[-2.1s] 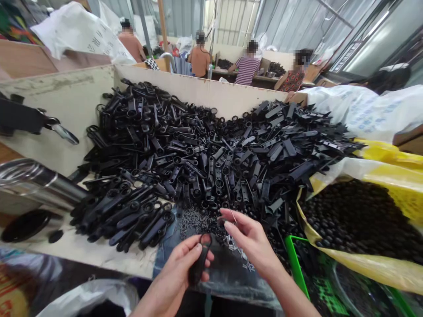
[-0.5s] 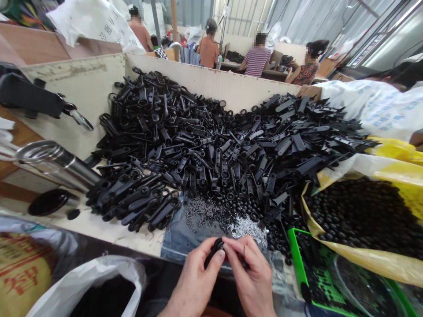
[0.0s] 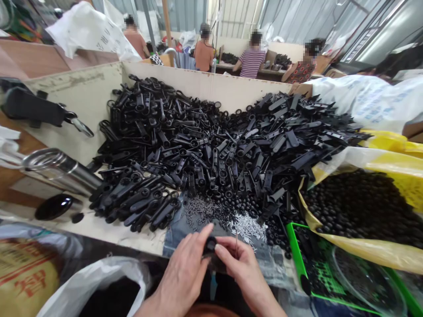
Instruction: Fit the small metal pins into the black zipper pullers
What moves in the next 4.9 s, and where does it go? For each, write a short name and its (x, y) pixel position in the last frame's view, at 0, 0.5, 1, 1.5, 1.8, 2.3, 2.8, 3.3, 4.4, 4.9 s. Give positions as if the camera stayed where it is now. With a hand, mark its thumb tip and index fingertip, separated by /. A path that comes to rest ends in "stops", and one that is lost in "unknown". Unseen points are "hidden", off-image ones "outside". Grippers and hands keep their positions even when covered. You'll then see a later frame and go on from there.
black plastic puller body with ring end: (208, 249) (196, 252) (198, 255) (190, 239) (210, 230) (196, 230) (197, 240) (202, 241) (214, 256) (214, 254)
thin metal pick tool: (237, 242) (226, 241) (225, 245) (231, 237) (235, 233) (241, 225) (236, 240) (240, 248) (243, 260) (240, 260)
small black plastic ring insert: (211, 243) (203, 243) (205, 247) (197, 230) (198, 227) (201, 222) (202, 231) (206, 231) hidden hidden
left hand: (204, 254)/(212, 231) (209, 255)/(206, 251) (211, 257)/(199, 242) (203, 238)/(200, 239) (207, 232)/(214, 232) (211, 226)/(209, 235) (215, 236)/(212, 248) (218, 237)/(215, 251) (220, 258)/(223, 247) (218, 250)/(222, 246)
right hand: (216, 247)/(211, 242) (207, 242)/(202, 235) (207, 248)/(202, 241) (225, 233)/(221, 237) (222, 223)/(216, 225) (222, 227)/(220, 233) (217, 239)/(215, 246) (223, 242)/(219, 246) (227, 251)/(222, 249) (228, 250)/(223, 248)

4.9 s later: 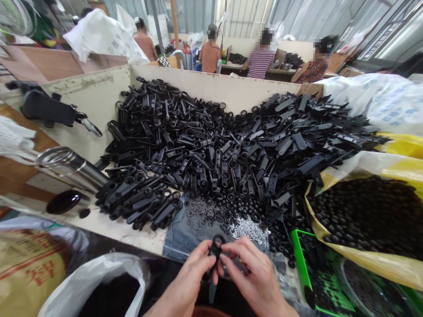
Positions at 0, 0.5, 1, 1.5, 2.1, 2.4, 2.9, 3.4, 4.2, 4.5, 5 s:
black plastic puller body with ring end: (213, 257) (215, 251) (210, 250) (208, 248) (208, 249) (207, 249) (206, 251) (198, 241) (210, 237) (221, 249) (213, 243)
flat black plastic cover: hidden hidden hidden hidden hidden hidden hidden hidden hidden (231, 246) (217, 252)
thin metal pick tool: (239, 265) (235, 261) (226, 255) (218, 250) (216, 250) (212, 248) hidden hidden (260, 166) hidden hidden
left hand: (217, 253)/(221, 250) (220, 255)/(224, 250) (218, 246)/(220, 253) (216, 242)/(216, 243) (218, 241)/(216, 245) (215, 241)/(213, 246) (216, 245)/(212, 248) (208, 250)/(203, 235) (220, 228)/(217, 224) (226, 239)/(227, 230) (217, 233)/(219, 231)
right hand: (227, 254)/(222, 252) (224, 252)/(220, 258) (228, 259)/(218, 251) (230, 259)/(217, 251) (228, 256)/(215, 251) (221, 259)/(214, 255) (216, 263)/(212, 262) (225, 268)/(224, 269) (260, 175)/(255, 171) (243, 243)/(231, 233) (230, 266)/(216, 254)

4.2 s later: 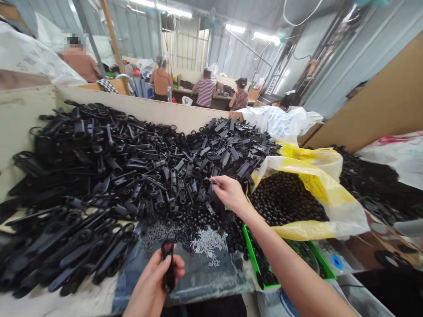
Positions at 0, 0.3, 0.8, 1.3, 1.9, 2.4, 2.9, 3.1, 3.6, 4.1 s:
black plastic puller body with ring end: (169, 266) (180, 274) (171, 271) (174, 265) (176, 267) (177, 268) (178, 275) (168, 285) (171, 283) (158, 279)
flat black plastic cover: hidden (186, 265) (175, 279) (177, 269) (178, 270) (178, 272) (177, 280) (166, 292) (165, 290) (155, 284)
left hand: (177, 251)/(177, 247) (184, 260)/(186, 250) (174, 258)/(178, 255) (170, 254)/(172, 247) (175, 258)/(176, 247) (179, 258)/(183, 251) (182, 275)/(188, 265) (172, 297)/(173, 274) (172, 288)/(180, 279) (161, 289)/(167, 270)
right hand: (211, 188)/(207, 185) (197, 258)/(185, 252) (189, 289)/(175, 282) (187, 287)/(178, 272) (187, 291)/(180, 271) (186, 295)/(178, 276) (177, 271)/(179, 269) (163, 280)/(169, 287) unknown

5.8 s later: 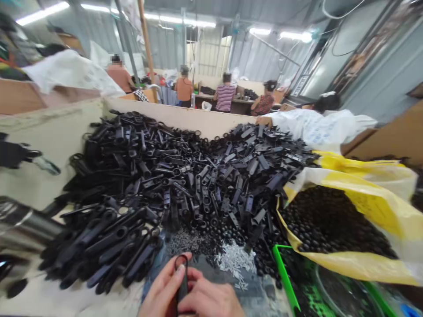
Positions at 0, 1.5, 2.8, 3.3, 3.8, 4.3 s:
black plastic puller body with ring end: (181, 282) (185, 302) (193, 315) (179, 308) (173, 290) (177, 297)
thin metal pick tool: hidden (219, 236) hidden hidden (193, 270) (196, 287)
left hand: (184, 263)/(188, 257) (190, 271)/(199, 273) (193, 316)/(205, 301) (190, 301)/(190, 297) (188, 283)/(183, 285) (194, 287)/(190, 292)
right hand: outside/(178, 313) (211, 237)/(211, 241) (196, 304)/(195, 301) (199, 283)/(193, 282) (197, 264)/(193, 268) (202, 282)/(198, 289)

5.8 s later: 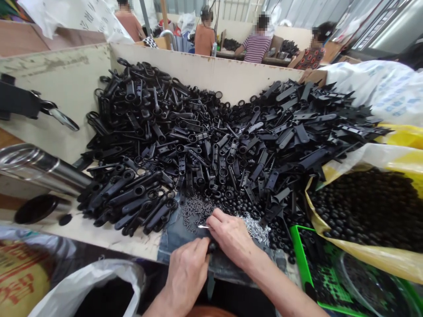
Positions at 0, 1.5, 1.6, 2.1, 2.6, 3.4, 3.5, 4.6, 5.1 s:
black plastic puller body with ring end: (210, 248) (191, 253) (193, 252) (197, 249) (202, 251) (208, 259) (208, 262) (201, 244) (202, 246)
thin metal pick tool: (204, 227) hidden hidden hidden (239, 258) (236, 256) (233, 255) (210, 244) (208, 245)
left hand: (199, 250)/(210, 250) (208, 236)/(201, 248) (209, 236)/(202, 247) (216, 238)/(209, 244) (220, 242)/(211, 248) (218, 262)/(214, 245) (219, 261)/(215, 241) (210, 239)/(209, 249) (210, 242)/(209, 255)
right hand: (210, 224)/(210, 230) (211, 235)/(209, 238) (212, 235)/(209, 238) (216, 240)/(214, 243) (222, 249)/(218, 254) (220, 251)/(217, 249) (218, 248)/(213, 247) (229, 258)/(210, 244) (224, 256)/(208, 248)

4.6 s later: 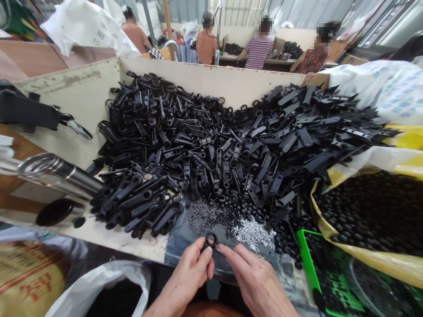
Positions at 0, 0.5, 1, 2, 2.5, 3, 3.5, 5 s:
black plastic puller body with ring end: (208, 247) (208, 249) (207, 251) (209, 247) (210, 251) (192, 236) (200, 246) (202, 252)
flat black plastic cover: hidden hidden hidden hidden hidden (206, 245) (204, 246) (202, 256)
thin metal pick tool: (216, 247) (215, 248) (228, 223) (248, 183) hidden hidden hidden hidden
left hand: (216, 242)/(215, 253) (216, 245)/(215, 258) (217, 247)/(213, 254) (217, 233)/(221, 233) (209, 229)/(223, 238) (211, 233)/(200, 220) (192, 231)/(206, 226) (206, 247)/(204, 226)
right hand: (235, 261)/(216, 248) (230, 259)/(214, 251) (229, 266)/(215, 255) (252, 191)/(252, 190) (257, 208)/(248, 205) (218, 259)/(215, 248) (209, 258)/(205, 248) (203, 240)/(203, 241)

